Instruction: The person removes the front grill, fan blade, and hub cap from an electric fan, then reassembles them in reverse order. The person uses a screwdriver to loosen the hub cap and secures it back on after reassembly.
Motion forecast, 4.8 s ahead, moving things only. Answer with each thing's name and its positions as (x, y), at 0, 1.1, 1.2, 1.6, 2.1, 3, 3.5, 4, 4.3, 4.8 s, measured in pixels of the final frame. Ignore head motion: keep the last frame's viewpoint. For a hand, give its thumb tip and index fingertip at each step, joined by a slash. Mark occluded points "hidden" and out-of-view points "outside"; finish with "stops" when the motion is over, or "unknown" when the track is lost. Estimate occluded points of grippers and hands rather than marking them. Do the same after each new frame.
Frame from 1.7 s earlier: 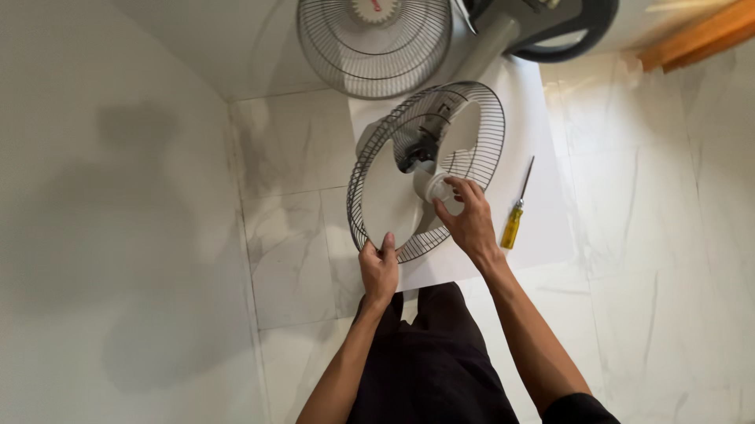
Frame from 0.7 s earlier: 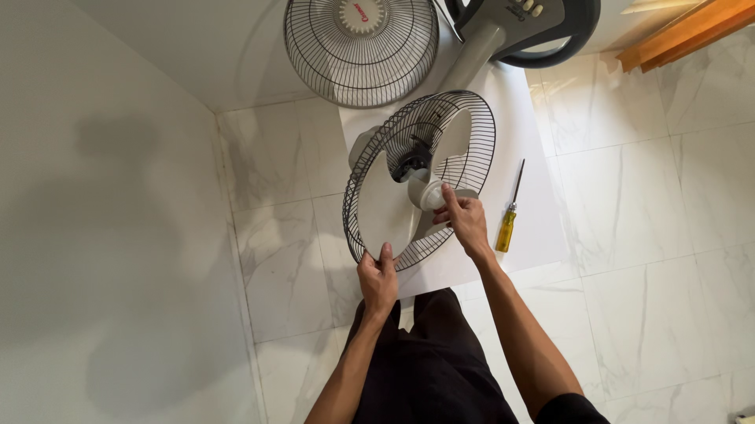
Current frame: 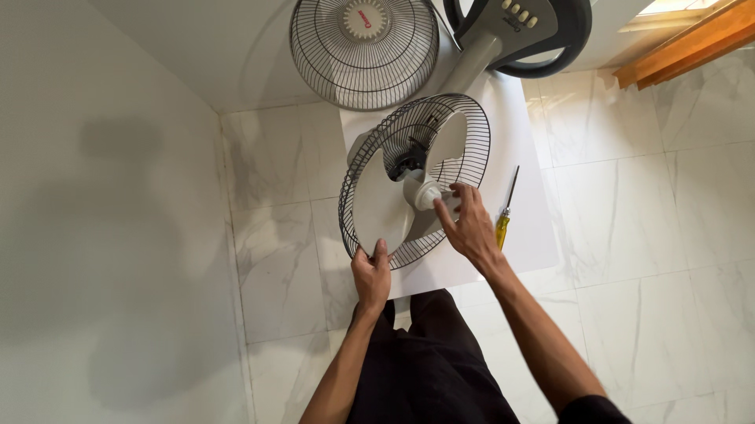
left hand: (382, 240)/(383, 237) (381, 242)/(379, 235) (382, 243)/(379, 235) (386, 243)/(385, 238) (386, 243)/(386, 238) (387, 240)/(387, 234) (384, 243)/(391, 243) (379, 246)/(389, 252) (379, 245)/(387, 259) (376, 248)/(386, 258)
right hand: (437, 203)/(453, 189) (426, 215)/(430, 193) (424, 213)/(434, 191) (426, 205)/(435, 203) (437, 194)/(429, 214) (432, 216)/(425, 194) (428, 208)/(428, 188) (423, 200)/(438, 186) (427, 191)/(439, 195) (442, 184)/(427, 211)

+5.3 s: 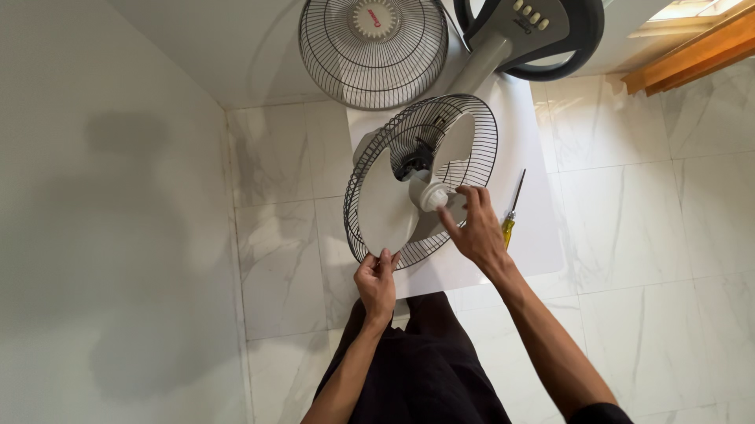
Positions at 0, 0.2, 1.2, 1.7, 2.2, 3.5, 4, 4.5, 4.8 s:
white plastic hub cap: (435, 198) (437, 198) (440, 199) (438, 198) (439, 200) (439, 202) (442, 201) (450, 206) (453, 212)
right hand: (440, 212)/(461, 191) (437, 221)/(445, 192) (437, 207)/(451, 200) (448, 197)/(444, 213) (454, 195)/(438, 215) (447, 224)/(430, 211) (443, 217)/(438, 204) (447, 219)/(453, 200) (449, 225)/(457, 208)

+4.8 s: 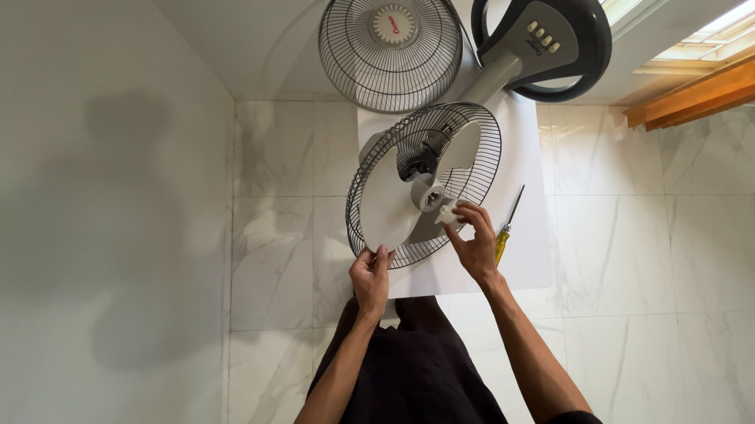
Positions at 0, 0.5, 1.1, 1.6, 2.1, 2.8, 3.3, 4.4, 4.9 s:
white plastic hub cap: (448, 213) (448, 231) (493, 268) (510, 304) (507, 341) (512, 368) (534, 352) (584, 316) (585, 315)
left hand: (383, 247)/(391, 250) (408, 265)/(412, 259) (476, 275)/(479, 266) (501, 317)/(499, 302) (494, 354)/(493, 337) (495, 385)/(489, 358) (526, 373)/(519, 350) (580, 336)/(573, 319) (580, 333)/(573, 317)
right hand: (443, 226)/(453, 209) (443, 243)/(457, 226) (493, 292)/(513, 257) (531, 295)/(517, 293) (527, 340)/(519, 333) (527, 369)/(530, 372) (554, 341)/(539, 327) (598, 304)/(587, 298) (602, 303)/(590, 298)

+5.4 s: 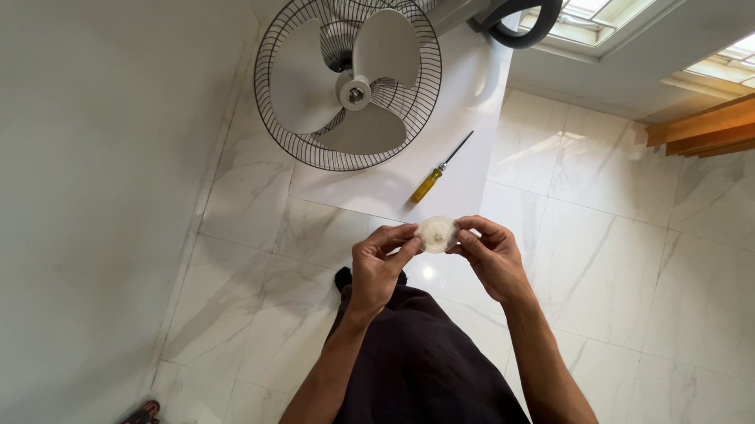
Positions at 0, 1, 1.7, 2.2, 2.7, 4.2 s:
white plastic hub cap: (436, 234) (384, 254) (383, 261) (430, 233) (460, 191) (457, 194)
left hand: (418, 243)/(418, 227) (372, 258)/(372, 248) (372, 268)/(370, 266) (415, 243)/(418, 238) (420, 232)/(412, 204) (382, 223)/(369, 200)
right hand: (462, 232)/(455, 224) (408, 263)/(406, 254) (385, 289)/(404, 244) (427, 254)/(433, 217) (453, 207)/(465, 176) (445, 201)/(458, 175)

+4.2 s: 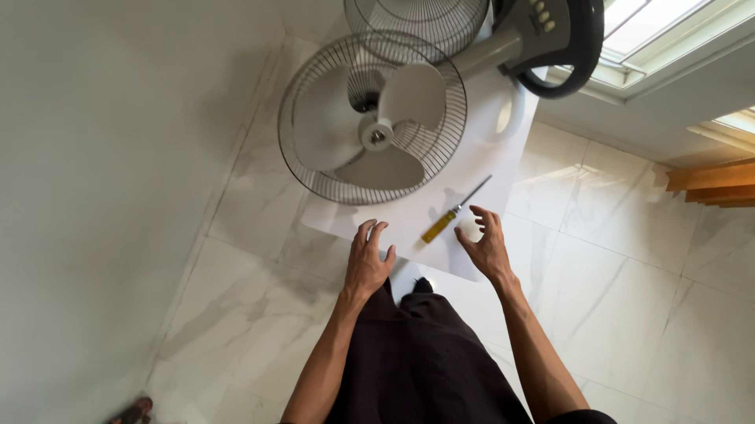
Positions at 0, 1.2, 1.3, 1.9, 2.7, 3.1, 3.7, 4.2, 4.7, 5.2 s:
grey three-blade fan propeller: (376, 134) (370, 124) (369, 122) (362, 114) (376, 129) (366, 123) (358, 117) stops
left hand: (394, 248)/(384, 224) (300, 174)/(293, 155) (298, 174)/(293, 155) (298, 172)/(293, 151) (296, 176)/(293, 155) (296, 174)/(279, 154) (337, 155)/(335, 151) (333, 152)/(340, 154) stops
right hand: (457, 233)/(473, 208) (370, 162)/(373, 172) (365, 159)/(365, 169) (357, 140)/(353, 149) (396, 166)/(401, 166) (397, 157)/(405, 149) (383, 145)/(396, 137) (379, 141)/(391, 133) stops

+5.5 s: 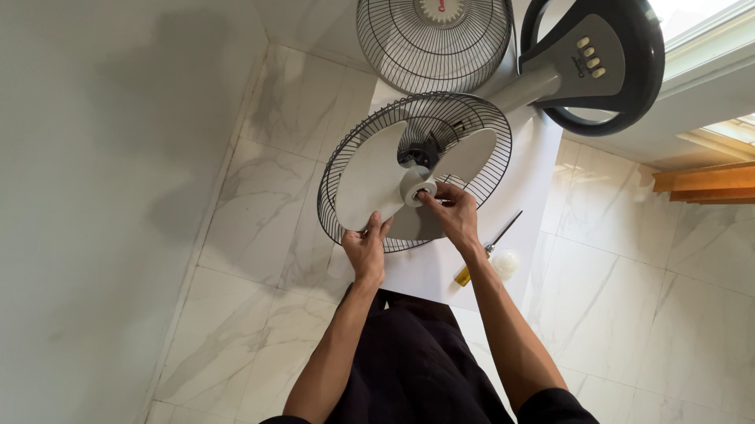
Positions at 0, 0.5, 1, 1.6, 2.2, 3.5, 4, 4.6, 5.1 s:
grey three-blade fan propeller: (418, 187) (418, 189) (418, 189) (419, 191) (429, 213) (437, 344) (418, 364) (494, 328) (566, 316)
left hand: (376, 213)/(382, 214) (376, 215)/(381, 215) (375, 213)/(382, 215) (376, 215)/(382, 214) (386, 240)/(389, 235) (389, 364)/(393, 354) (372, 403)/(380, 393) (419, 374)/(427, 357) (498, 347)/(508, 337)
right hand: (422, 196)/(427, 187) (419, 199)/(431, 185) (443, 212)/(440, 204) (444, 213)/(442, 204) (456, 235)/(452, 226) (543, 362)/(499, 341) (492, 382)/(482, 361) (538, 365)/(541, 347) (648, 333)/(624, 310)

